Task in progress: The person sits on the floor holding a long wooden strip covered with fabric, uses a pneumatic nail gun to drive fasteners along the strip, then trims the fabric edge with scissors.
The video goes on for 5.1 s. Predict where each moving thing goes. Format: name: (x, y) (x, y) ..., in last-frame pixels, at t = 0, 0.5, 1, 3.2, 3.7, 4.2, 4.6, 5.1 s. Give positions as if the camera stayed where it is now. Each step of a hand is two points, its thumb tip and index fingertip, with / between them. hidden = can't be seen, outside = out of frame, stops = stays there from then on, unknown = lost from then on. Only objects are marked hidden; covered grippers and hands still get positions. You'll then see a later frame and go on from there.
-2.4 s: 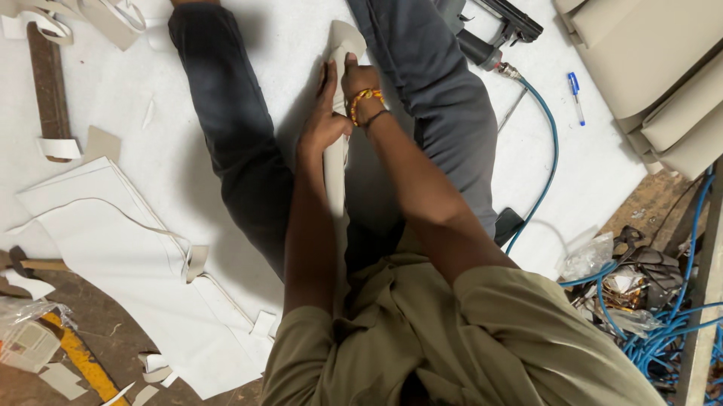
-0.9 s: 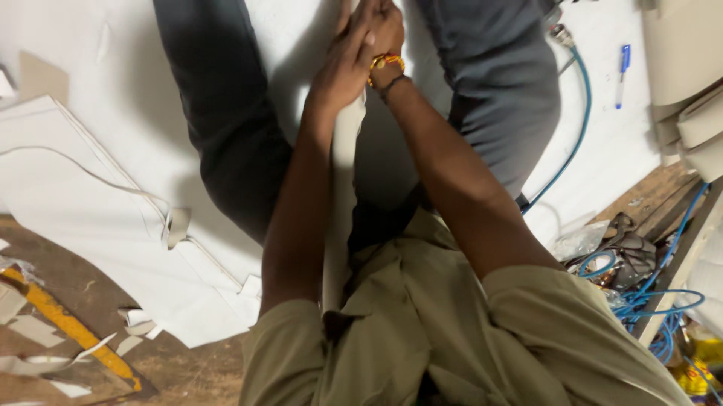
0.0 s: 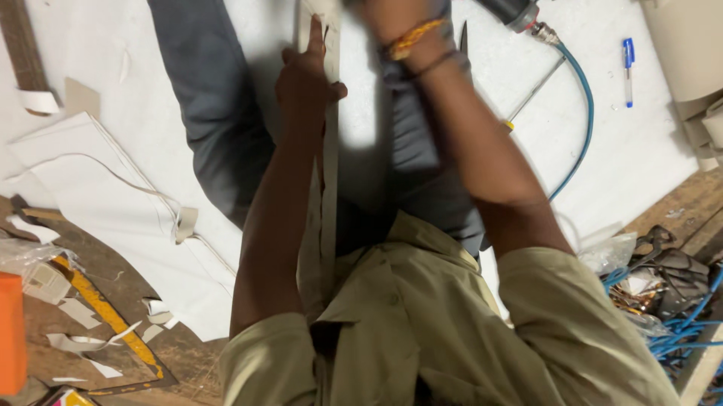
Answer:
fabric-covered wooden strip: (324, 147) (338, 139) (348, 136) (333, 135) (341, 152) (353, 168) stops
red and grey pneumatic nail gun: (511, 9) outside (339, 3) hidden outside (515, 17) stops
left hand: (341, 92)/(314, 15) (349, 83)/(317, 7) (358, 81)/(322, 5) (361, 63)/(301, 2) (347, 129)/(324, 62) (383, 131)/(342, 63) (375, 126)/(348, 57) (373, 132)/(341, 57)

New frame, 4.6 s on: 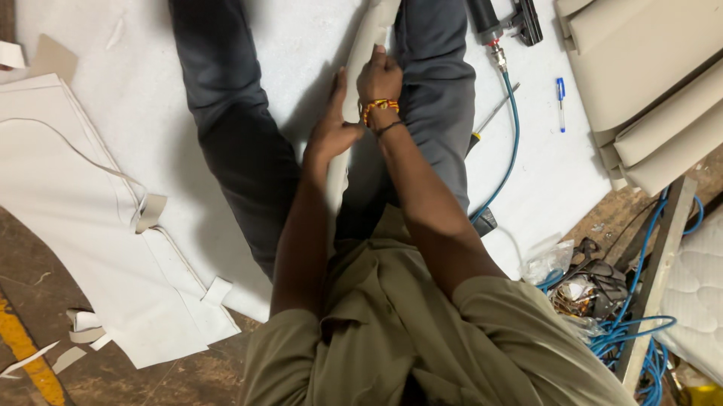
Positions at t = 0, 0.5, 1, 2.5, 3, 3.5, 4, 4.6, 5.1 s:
fabric-covered wooden strip: (338, 166) (335, 164) (333, 145) (338, 151) (339, 151) (341, 150) (347, 143) (341, 141) (343, 135)
red and grey pneumatic nail gun: (502, 15) (502, 15) hidden (515, 25) (378, 36) (374, 43) (370, 49) (450, 25) (506, 9)
left hand: (361, 129)/(341, 63) (359, 133)/(334, 62) (355, 121)/(353, 34) (358, 121)/(343, 49) (359, 119)/(345, 50) (361, 119)/(346, 57) (364, 117)/(351, 67) (362, 113)/(330, 50) (355, 153)/(336, 91)
right hand: (385, 23)/(367, 56) (377, 31)/(362, 56) (374, 41)/(355, 64) (511, 3)/(514, 14) (393, 49)/(389, 39) (380, 54)/(405, 55) (383, 63)/(392, 57) unknown

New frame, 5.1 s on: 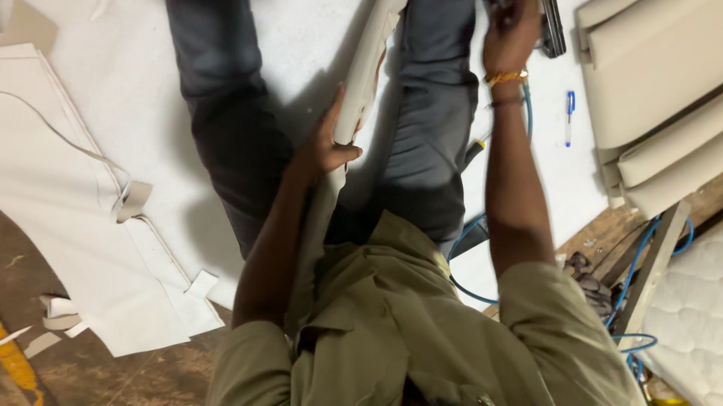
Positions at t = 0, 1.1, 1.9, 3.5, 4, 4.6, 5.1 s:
fabric-covered wooden strip: (345, 133) (348, 166) (340, 141) (339, 123) (345, 137) stops
red and grey pneumatic nail gun: (529, 17) (532, 56) hidden (539, 32) (403, 69) (429, 68) (397, 95)
left hand: (355, 153)/(341, 86) (363, 155)/(347, 83) (357, 69)/(365, 44) (337, 103)/(356, 65) (348, 101)/(366, 74) (351, 102)/(367, 66) (355, 99)/(352, 94)
right hand: outside (396, 53)/(375, 75) (384, 73)/(363, 85) (539, 17)/(536, 26) (407, 86)/(416, 86) (431, 83)/(436, 87) (405, 113)/(409, 112)

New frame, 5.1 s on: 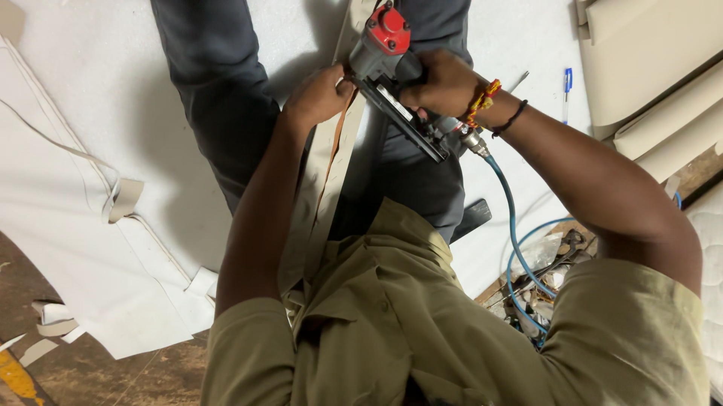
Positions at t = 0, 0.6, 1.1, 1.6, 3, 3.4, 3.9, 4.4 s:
fabric-covered wooden strip: (342, 124) (341, 120) (345, 109) (336, 114) (353, 127) (347, 125) (349, 134) (343, 121)
red and grey pneumatic nail gun: (398, 77) (391, 75) (539, 16) hidden hidden hidden hidden hidden
left hand: (350, 83)/(346, 78) (354, 86)/(343, 78) (351, 86)/(332, 39) (349, 140)/(322, 80) (360, 145)/(347, 68) (347, 80)/(336, 36) (371, 51)/(374, 47) (354, 102)/(354, 61)
right hand: (406, 96)/(409, 94) (395, 99)/(393, 85) outside unknown

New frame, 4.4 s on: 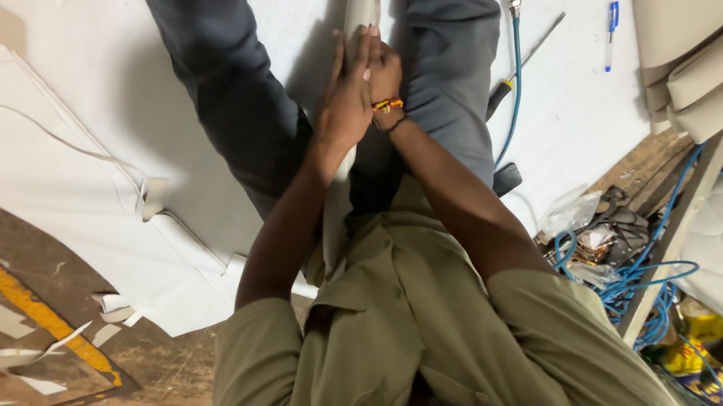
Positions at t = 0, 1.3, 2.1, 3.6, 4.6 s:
fabric-covered wooden strip: (356, 96) (350, 103) (355, 103) (356, 124) (361, 118)
red and grey pneumatic nail gun: hidden (574, 17) (402, 69) (531, 19) (520, 20)
left hand: (366, 73)/(362, 27) (351, 71)/(348, 28) (362, 70)/(349, 44) (362, 199)/(343, 155) (375, 145)/(345, 85)
right hand: (373, 14)/(356, 44) outside (416, 82)/(416, 73) (475, 6)/(474, 3) (375, 103)/(372, 107)

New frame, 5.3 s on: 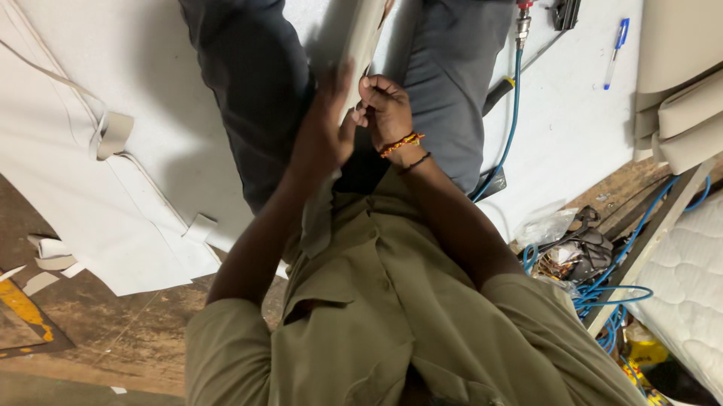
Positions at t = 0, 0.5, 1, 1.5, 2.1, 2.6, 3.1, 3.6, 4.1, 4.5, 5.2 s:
fabric-covered wooden strip: (355, 79) (355, 82) (356, 68) (353, 84) (351, 82) (354, 93) (354, 112) (358, 113) (353, 122) (352, 122) (358, 123)
red and grey pneumatic nail gun: (548, 8) (548, 8) (485, 45) (421, 83) (396, 97) (569, 16) outside (520, 44) stops
left hand: (354, 117)/(346, 65) (348, 125)/(368, 82) (359, 127)/(366, 78) (359, 128)/(361, 75) (360, 128)/(358, 86) (359, 134)/(329, 70) (345, 203)/(331, 154) (352, 205)/(328, 161) (349, 195)/(327, 155) (343, 197)/(329, 147) (349, 186)/(343, 148)
right hand: (365, 80)/(361, 89) outside unknown

